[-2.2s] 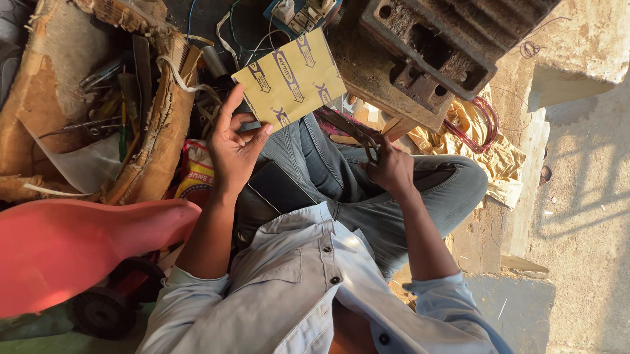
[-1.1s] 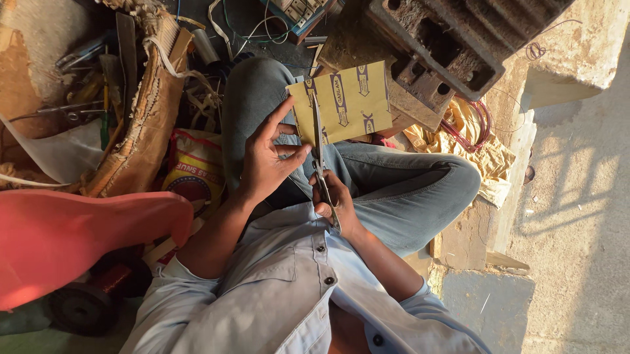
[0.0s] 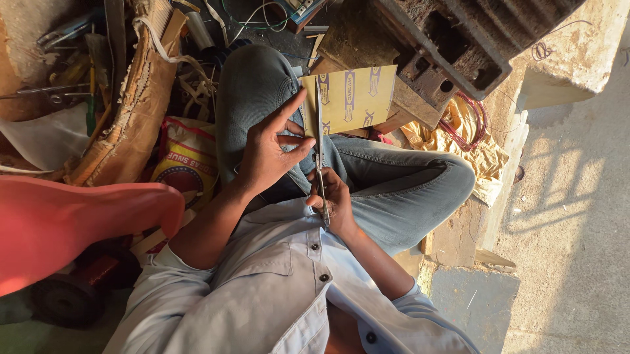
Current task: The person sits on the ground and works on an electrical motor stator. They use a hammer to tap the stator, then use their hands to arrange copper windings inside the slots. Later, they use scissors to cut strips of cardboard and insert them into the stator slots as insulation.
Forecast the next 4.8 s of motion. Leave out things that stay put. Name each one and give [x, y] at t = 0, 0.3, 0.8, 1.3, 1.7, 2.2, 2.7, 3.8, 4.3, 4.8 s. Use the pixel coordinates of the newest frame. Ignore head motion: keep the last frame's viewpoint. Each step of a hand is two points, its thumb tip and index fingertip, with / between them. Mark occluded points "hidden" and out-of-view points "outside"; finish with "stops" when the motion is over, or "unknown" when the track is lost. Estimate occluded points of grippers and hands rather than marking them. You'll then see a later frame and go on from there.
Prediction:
large metal scissors: [319, 162] [321, 163] [325, 161] [326, 162] [329, 159] [341, 162] [344, 165] [351, 166] [344, 120] [365, 116]
yellow printed cardboard sheet: [349, 100] [353, 112] [357, 115] [352, 124] [352, 131] [358, 137] [358, 137] [327, 128] [286, 126] [301, 114]
narrow yellow cardboard strip: hidden hidden hidden hidden hidden [340, 64] [354, 48] stops
left hand: [312, 143]/[302, 89] [314, 155]/[307, 103] [322, 156]/[317, 105] [323, 164]/[321, 115] [324, 171]/[324, 123] [337, 98]/[335, 46] [345, 104]/[342, 96] [312, 131]/[308, 122] [291, 182]/[287, 163] [273, 146]/[267, 130]
right hand: [310, 203]/[309, 179] [308, 202]/[312, 180] [318, 202]/[314, 182] [321, 200]/[313, 182] [326, 194]/[316, 181] [324, 202]/[330, 186] [320, 212]/[336, 190] [326, 197]/[340, 183] [309, 141]/[328, 135] [324, 145]/[342, 136]

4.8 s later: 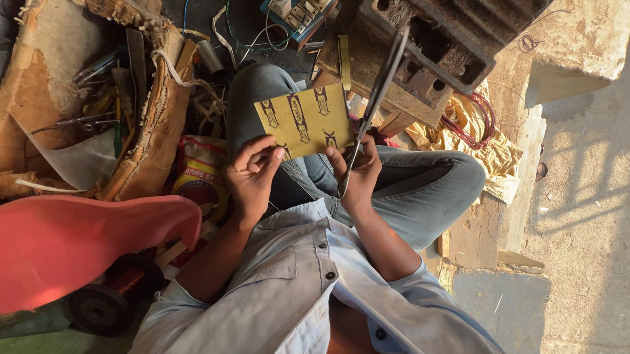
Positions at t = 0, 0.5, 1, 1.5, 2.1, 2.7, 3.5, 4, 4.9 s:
large metal scissors: [365, 120] [327, 173] [325, 168] [325, 166] [323, 164] [330, 165] [338, 168] [340, 170] [349, 164]
yellow printed cardboard sheet: [304, 122] [333, 90] [343, 100] [347, 102] [351, 108] [360, 117] [358, 121] hidden hidden
left hand: [280, 154]/[273, 139] [306, 127]/[301, 106] [313, 138]/[310, 115] [315, 138]/[313, 116] [316, 132]/[308, 99] [327, 144]/[323, 109] [339, 160]/[339, 126] [338, 170]/[339, 139] [345, 172]/[346, 133]
right hand: [328, 150]/[345, 140] [317, 214]/[320, 183] [312, 203]/[315, 178] [315, 207]/[316, 180] [316, 210]/[315, 183] [323, 209]/[318, 181] [331, 205]/[327, 187] [335, 204]/[327, 190] [348, 198]/[333, 177]

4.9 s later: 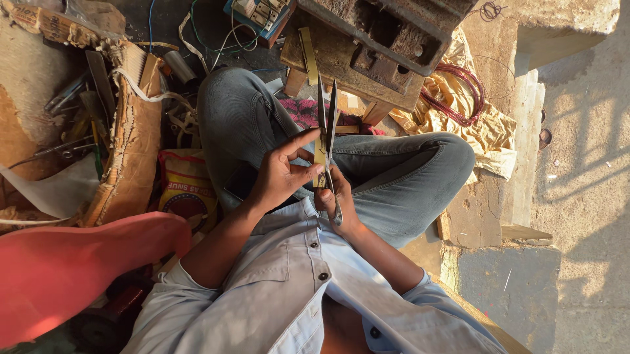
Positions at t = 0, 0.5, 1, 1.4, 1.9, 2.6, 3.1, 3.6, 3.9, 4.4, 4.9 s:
large metal scissors: [328, 160] [328, 162] [332, 163] [332, 166] [317, 173] [317, 174] [305, 164] [310, 167] [310, 163] stops
yellow printed cardboard sheet: hidden hidden hidden hidden hidden [230, 11] [288, 85] [288, 82] [313, 96] [315, 97] [318, 99]
narrow yellow cardboard strip: [320, 160] [318, 159] [312, 68] stops
left hand: [323, 170]/[319, 129] [319, 168]/[318, 130] [306, 56]/[298, 37] [247, 60]/[244, 46] [270, 71]/[268, 59] [202, 33]/[198, 8] [277, 125]/[260, 105] [272, 117]/[250, 89] [289, 128]/[275, 99] [291, 129]/[278, 100] [294, 130]/[280, 102]
right hand: [328, 196]/[315, 174] [326, 199]/[319, 182] [317, 206]/[324, 184] [320, 211]/[327, 184] [307, 217]/[322, 186] [306, 215]/[319, 185] [299, 215]/[306, 184] [302, 212]/[313, 188] [298, 202]/[307, 179] [299, 202]/[307, 179] [302, 207]/[308, 179]

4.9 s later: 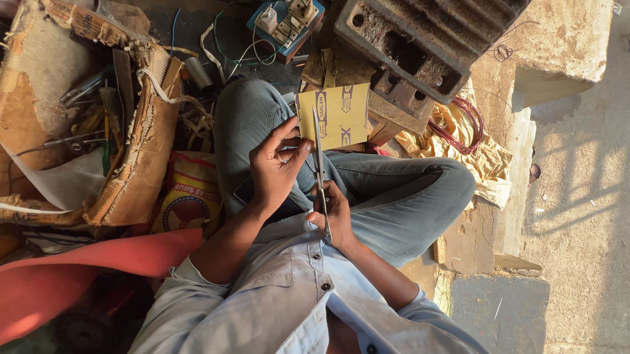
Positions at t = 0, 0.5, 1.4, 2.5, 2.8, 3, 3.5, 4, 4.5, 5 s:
yellow printed cardboard sheet: [335, 117] [336, 117] [340, 130] [348, 140] [353, 149] [353, 148] [341, 157] [337, 162] [338, 157] [342, 161]
left hand: [308, 144]/[298, 116] [312, 146]/[302, 119] [311, 141]/[308, 126] [321, 133]/[321, 129] [328, 141]/[328, 137] [328, 141]/[326, 139] [298, 122]/[334, 119] [297, 129]/[327, 128] [296, 129]/[319, 115] [320, 144]/[332, 138]
right hand: [309, 220]/[314, 193] [311, 223]/[314, 195] [311, 226]/[315, 200] [312, 222]/[318, 200] [315, 218]/[321, 198] [317, 220]/[321, 200] [315, 228]/[312, 206] [315, 229]/[312, 209] [319, 215]/[314, 204] [325, 215]/[317, 201]

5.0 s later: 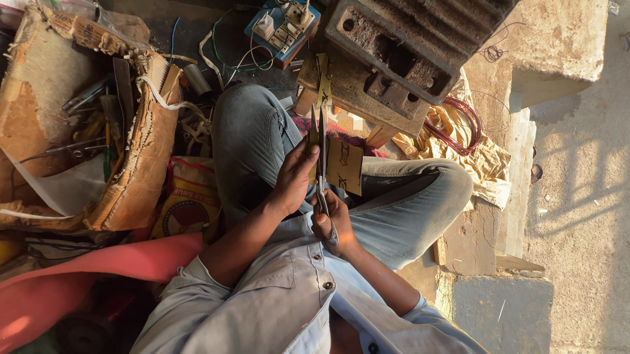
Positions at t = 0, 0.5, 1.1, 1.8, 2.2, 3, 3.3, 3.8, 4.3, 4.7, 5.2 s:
large metal scissors: [321, 179] [322, 181] [320, 198] [409, 183] [408, 184] [411, 183] [425, 182] [419, 179] [390, 158] [331, 182] [330, 170]
yellow printed cardboard sheet: [339, 163] [339, 167] [281, 119] [356, 171] [356, 171] [359, 170] [375, 166] [366, 167] [327, 157] [314, 88] [335, 102]
narrow yellow cardboard strip: [322, 73] [322, 73] [322, 73] [322, 73] [322, 73] hidden hidden [337, 136] [334, 131] [334, 131] hidden
narrow yellow cardboard strip: [324, 93] [324, 93] [324, 93] [324, 93] [324, 93] hidden hidden [329, 142] [322, 127] hidden hidden
narrow yellow cardboard strip: hidden hidden [260, 122] [313, 70] hidden hidden hidden hidden hidden hidden hidden
left hand: [316, 147]/[328, 141] [317, 151]/[329, 136] [256, 111]/[260, 101] [318, 81]/[310, 69] [334, 71]/[315, 42] [309, 93]/[321, 90] [313, 135]/[323, 139] [318, 152]/[319, 136] [306, 162]/[298, 153] [299, 124]/[292, 95] [318, 139]/[314, 105]
right hand: [322, 218]/[314, 204] [324, 222]/[314, 206] [324, 238]/[334, 214] [370, 186]/[388, 189] [370, 185]/[387, 190] [373, 184]/[390, 188] [387, 180]/[404, 187] [380, 180]/[397, 185] [350, 180]/[370, 169] [316, 218]/[323, 183] [312, 204]/[319, 173]

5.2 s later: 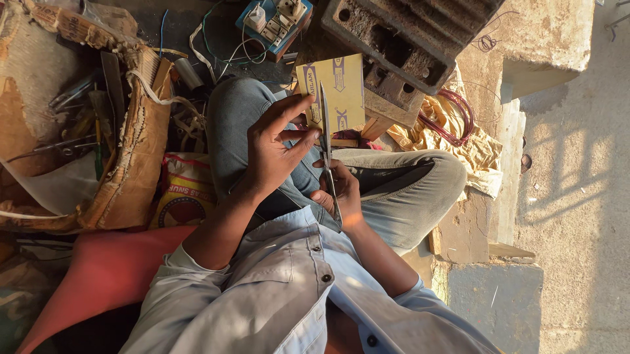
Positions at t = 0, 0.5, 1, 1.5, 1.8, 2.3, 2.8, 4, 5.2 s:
yellow printed cardboard sheet: [332, 94] [336, 98] [337, 100] [341, 103] [341, 104] [348, 117] [350, 135] [339, 146] [301, 86]
left hand: [316, 132]/[311, 97] [318, 135]/[314, 96] [318, 137]/[315, 98] [321, 140]/[318, 103] [320, 131]/[315, 95] [327, 144]/[325, 106] [331, 158]/[328, 116] [317, 125]/[341, 118] [273, 69]/[268, 65]
right hand: [310, 196]/[316, 166] [311, 199]/[317, 169] [312, 203]/[317, 171] [314, 207]/[315, 175] [313, 208]/[313, 176] [318, 206]/[315, 176] [318, 203]/[317, 180] [316, 208]/[311, 188] [316, 207]/[324, 184]

